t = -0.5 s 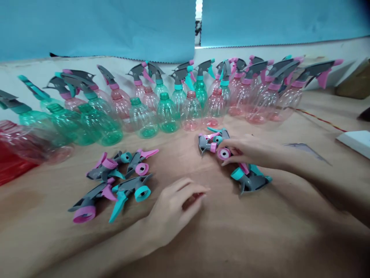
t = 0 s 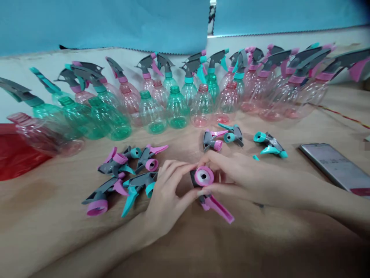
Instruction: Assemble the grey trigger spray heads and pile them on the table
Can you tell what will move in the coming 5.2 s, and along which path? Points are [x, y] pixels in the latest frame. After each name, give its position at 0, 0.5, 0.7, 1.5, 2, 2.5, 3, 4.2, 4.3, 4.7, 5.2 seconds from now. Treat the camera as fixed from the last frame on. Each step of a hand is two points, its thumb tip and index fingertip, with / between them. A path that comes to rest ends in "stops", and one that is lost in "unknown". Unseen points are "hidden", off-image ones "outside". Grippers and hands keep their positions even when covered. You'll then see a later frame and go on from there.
grey spray head with pink collar and trigger: [204, 186] [200, 187] [199, 185] [207, 194] [208, 194] [206, 194] [207, 192] [210, 197] [214, 198] [219, 204] [215, 200]
left hand: [205, 189]/[201, 171] [202, 187]/[201, 172] [203, 186]/[202, 170] [202, 193]/[207, 183] [203, 190]/[207, 181] [203, 190]/[209, 182] [206, 191]/[207, 177] [202, 190]/[212, 185] [204, 191]/[214, 188] [207, 195]/[217, 193] [206, 191]/[213, 188]
right hand: [204, 191]/[212, 183] [210, 180]/[212, 179] [206, 189]/[210, 190] [212, 200]/[215, 186] [216, 198]/[217, 184] [218, 199]/[218, 191] [214, 189]/[216, 181] [218, 204]/[211, 182] unknown

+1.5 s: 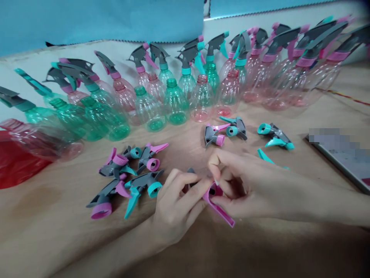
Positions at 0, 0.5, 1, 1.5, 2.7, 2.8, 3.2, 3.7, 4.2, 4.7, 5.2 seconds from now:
grey spray head with pink collar and trigger: [212, 194] [213, 194] [211, 194] [212, 192] [216, 197] [220, 199] [225, 205] [221, 200] [200, 179] [205, 184] [204, 180]
left hand: [206, 193]/[211, 182] [207, 190]/[211, 180] [207, 190]/[214, 181] [210, 191]/[211, 175] [206, 190]/[217, 185] [208, 191]/[219, 188] [212, 195]/[223, 193] [210, 191]/[218, 188] [206, 181]/[201, 164] [210, 188]/[208, 168] [208, 184]/[207, 167]
right hand: [217, 200]/[220, 186] [221, 198]/[222, 184] [224, 199]/[223, 191] [219, 188]/[221, 181] [224, 203]/[216, 181] unknown

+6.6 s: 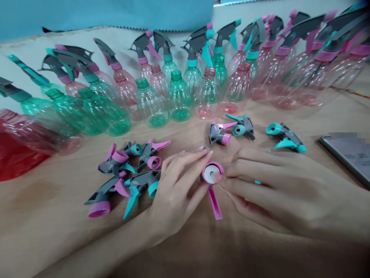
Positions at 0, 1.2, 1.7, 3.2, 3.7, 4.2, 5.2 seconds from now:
grey spray head with pink collar and trigger: [211, 178] [213, 178] [214, 181] [214, 180] [177, 180] [108, 199] [117, 202]
grey spray head with pink collar and trigger: [218, 134] [218, 134] [218, 134] [218, 134] [218, 134] [219, 136] [221, 171]
left hand: [208, 179]/[213, 158] [209, 179]/[214, 161] [212, 182]/[216, 164] [213, 181]/[218, 165] [181, 187]/[175, 164] [122, 172]/[116, 150] [226, 176]/[223, 165]
right hand: [237, 189]/[228, 194] [231, 177]/[225, 182] [234, 183]/[223, 186] [251, 181]/[237, 197] [237, 182]/[225, 178] [225, 149]/[223, 138] [235, 168]/[234, 172]

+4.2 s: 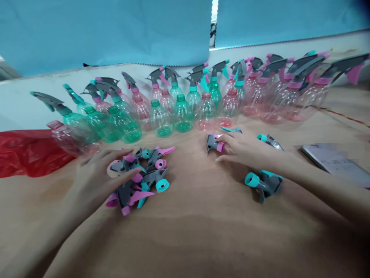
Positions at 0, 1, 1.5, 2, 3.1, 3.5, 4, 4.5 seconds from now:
grey spray head with pink collar and trigger: [215, 144] [213, 169] [209, 166] stops
left hand: [138, 167]/[133, 152] [219, 174]/[217, 165] [212, 172]/[214, 158] [213, 171]/[216, 155] [216, 172]/[216, 157] stops
right hand: [219, 154]/[219, 146] [223, 164]/[222, 168] [227, 168]/[214, 174] [228, 168]/[215, 171] [218, 171]/[219, 171] [216, 171]/[214, 169] [220, 168]/[220, 171] [213, 172]/[215, 169]

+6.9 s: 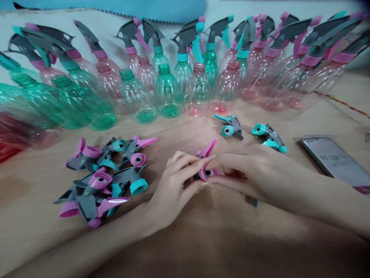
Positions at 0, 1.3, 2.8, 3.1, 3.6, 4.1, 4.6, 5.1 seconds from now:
grey spray head with pink collar and trigger: [206, 169] [212, 175] [207, 170] [209, 172] [207, 174] [207, 174] [206, 172] [163, 166]
left hand: [207, 181]/[217, 163] [217, 194]/[219, 198] [213, 185]/[218, 167] [214, 187]/[219, 168] [213, 185]/[219, 169] [211, 185]/[217, 178] [209, 181]/[216, 177] [170, 182]/[178, 160]

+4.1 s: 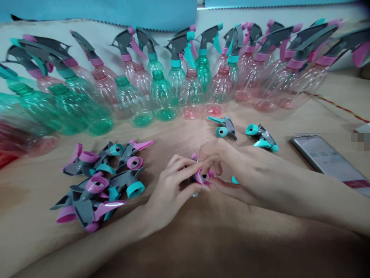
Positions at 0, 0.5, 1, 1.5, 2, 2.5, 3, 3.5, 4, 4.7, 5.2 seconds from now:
grey spray head with pink collar and trigger: [201, 175] [199, 172] [157, 168] [112, 173] [113, 169] stops
grey spray head with teal collar and trigger: [250, 184] [250, 184] [250, 184] [250, 184] [246, 181] [226, 162] [194, 171] [189, 165] [184, 163] [185, 164] [193, 171]
left hand: [206, 185]/[211, 178] [204, 182]/[210, 177] [165, 184]/[171, 162] [127, 185]/[132, 169] [218, 200]/[216, 189] [223, 183]/[219, 159] [198, 179]/[192, 157] [191, 175]/[195, 162] [188, 173]/[189, 161] [189, 174]/[192, 163] [193, 181]/[199, 170]
right hand: [216, 178]/[200, 169] [213, 175]/[212, 176] [213, 181]/[214, 166] [251, 185]/[244, 166] [236, 176]/[244, 170] [232, 171]/[225, 160] [197, 187]/[198, 170] [204, 159]/[205, 156] [199, 188]/[192, 170] [195, 185]/[193, 172] [200, 183]/[198, 177]

